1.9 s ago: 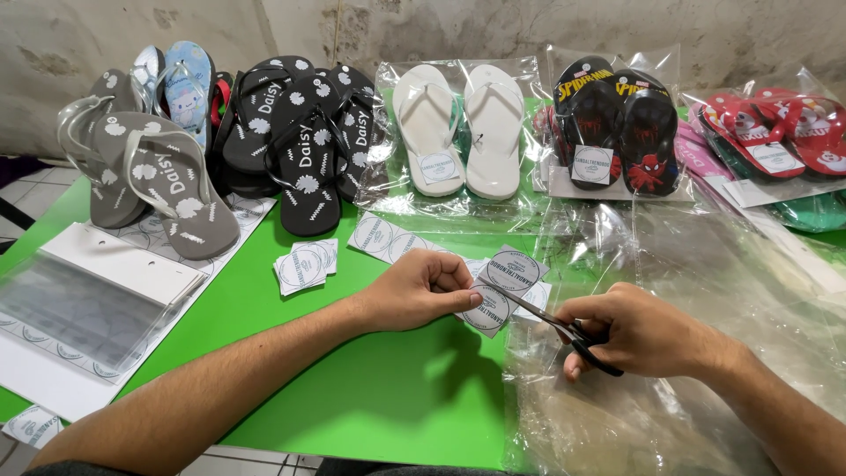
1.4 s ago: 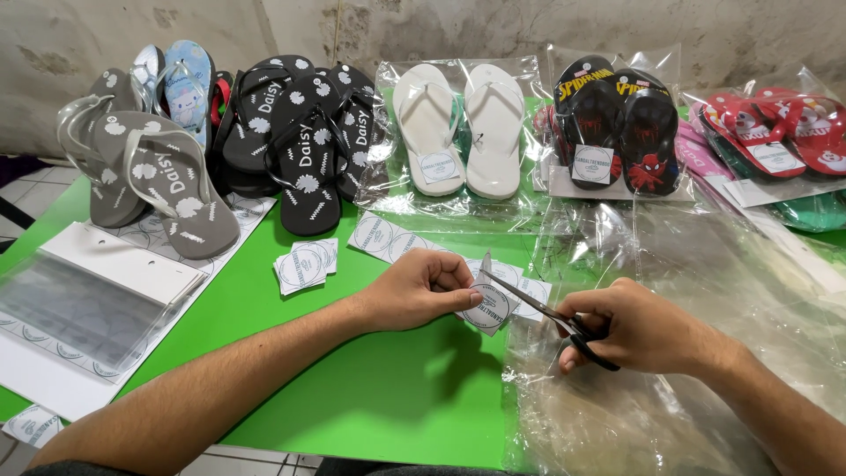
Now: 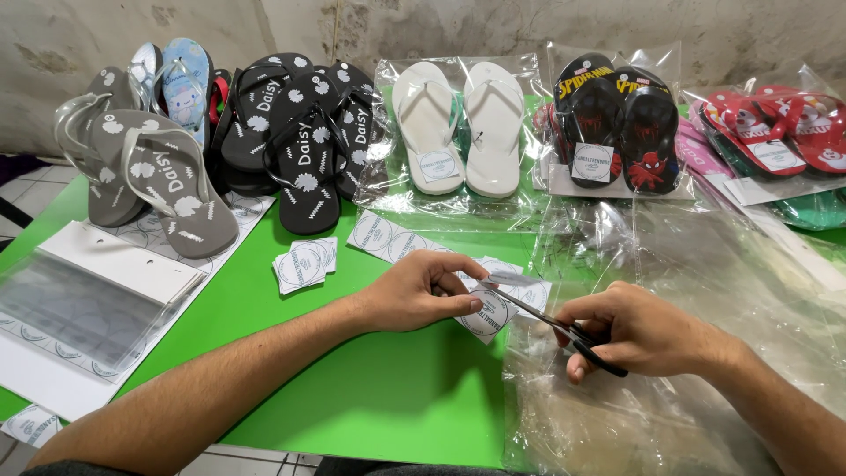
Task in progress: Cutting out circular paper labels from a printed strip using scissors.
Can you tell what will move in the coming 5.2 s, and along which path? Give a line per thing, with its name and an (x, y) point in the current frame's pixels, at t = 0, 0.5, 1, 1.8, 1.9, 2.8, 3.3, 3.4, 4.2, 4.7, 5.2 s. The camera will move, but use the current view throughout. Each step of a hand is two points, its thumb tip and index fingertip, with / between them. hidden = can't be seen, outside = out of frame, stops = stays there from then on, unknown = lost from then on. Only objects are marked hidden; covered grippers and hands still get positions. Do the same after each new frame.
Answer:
black-handled scissors: (562, 328) (562, 324) (561, 320) (561, 329) (562, 330) (564, 330) (563, 329) (563, 329) (563, 322) (565, 296) (562, 295)
single paper label with round logo: (486, 313) (487, 313) (487, 312) (488, 321) (488, 321) (485, 321) (483, 326) (483, 326) (482, 325) (485, 299) (475, 279)
left hand: (481, 304)/(487, 290) (482, 305)/(493, 290) (482, 304)/(478, 290) (482, 312)/(492, 288) (484, 313)/(493, 288) (481, 315)/(487, 283) (481, 320)/(489, 288) (481, 319)/(489, 287) (480, 319)/(490, 285) (479, 293)/(474, 286) (472, 277)/(486, 238)
right hand: (565, 362)/(562, 355) (562, 363)/(567, 352) (560, 363)/(562, 350) (557, 374)/(558, 353) (558, 377)/(563, 356) (562, 375)/(565, 353) (578, 359)/(559, 350) (591, 352)/(556, 350) (571, 352)/(565, 346) (555, 342)/(561, 309) (555, 335)/(562, 302)

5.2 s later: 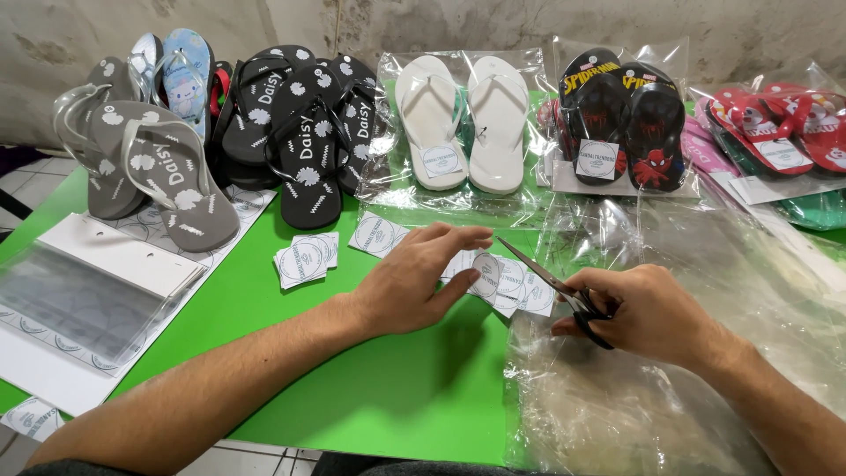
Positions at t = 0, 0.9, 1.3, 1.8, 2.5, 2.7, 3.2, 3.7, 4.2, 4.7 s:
black-handled scissors: (566, 292) (561, 293) (560, 296) (562, 294) (564, 292) (564, 291) (578, 284) (577, 280) (573, 308) (568, 323)
long printed label strip: (391, 239) (391, 239) (439, 259) (456, 222) (434, 153) (403, 160) (338, 275) (389, 304) (412, 320) (423, 331)
left hand: (476, 273)/(491, 234) (400, 237)/(356, 212) (381, 225)/(364, 210) (398, 194)/(381, 194) (377, 160)/(363, 159) (345, 139)/(338, 127) (389, 170)/(393, 178) (446, 248)/(444, 237) (461, 256)/(455, 255) (462, 260)/(456, 260)
right hand: (558, 332)/(566, 299) (567, 328)/(569, 304) (565, 328)/(567, 303) (559, 332)/(567, 300) (558, 331)/(567, 300) (559, 330)/(568, 297) (566, 326)/(574, 290) (577, 307)/(559, 282) (569, 348)/(577, 320) (567, 363)/(574, 339)

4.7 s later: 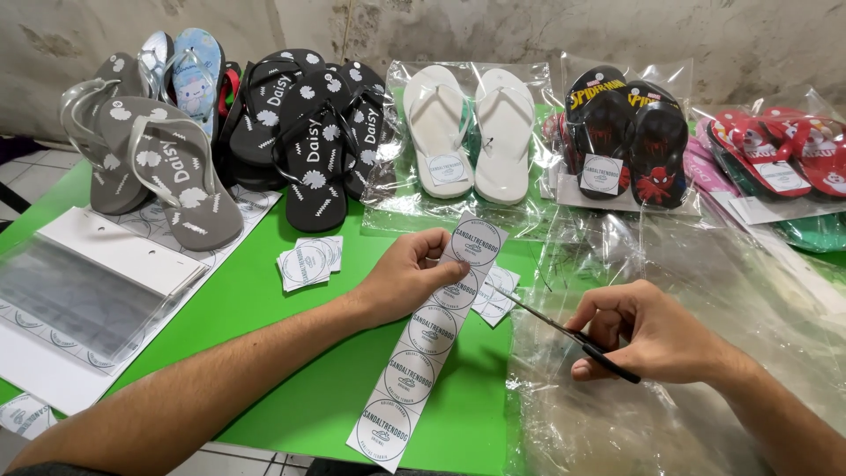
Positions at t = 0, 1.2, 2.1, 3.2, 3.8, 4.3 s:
left hand: (468, 267)/(462, 267) (482, 288)/(477, 278) (478, 287)/(471, 278) (477, 290)/(477, 275) (476, 287)/(478, 272) (480, 281)/(486, 271)
right hand: (569, 374)/(576, 350) (570, 364)/(569, 343) (575, 371)/(573, 348) (571, 370)/(558, 344) (565, 364)/(554, 327) (566, 365)/(555, 333)

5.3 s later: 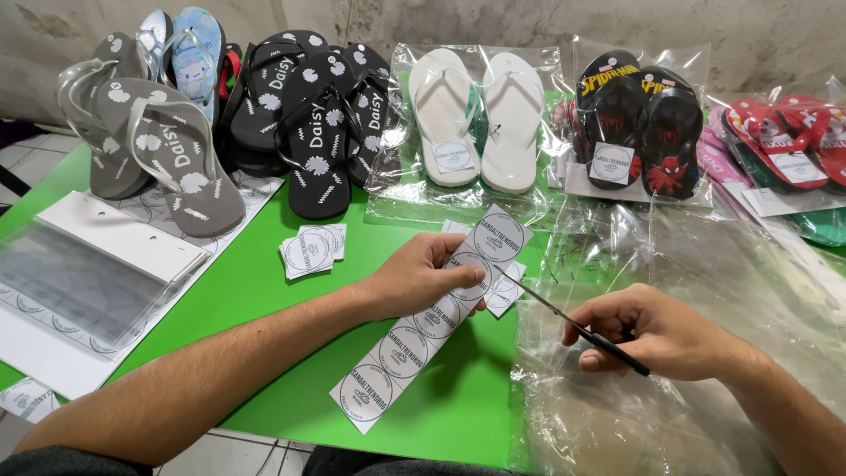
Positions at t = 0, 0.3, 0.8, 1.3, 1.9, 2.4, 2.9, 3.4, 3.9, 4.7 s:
right hand: (577, 366)/(569, 355) (578, 366)/(571, 355) (578, 368)/(570, 357) (579, 366)/(568, 356) (580, 366)/(575, 357) (581, 365)/(577, 357) (582, 367)/(578, 359) (580, 366)/(579, 359) (580, 371)/(572, 358) (579, 383)/(570, 362)

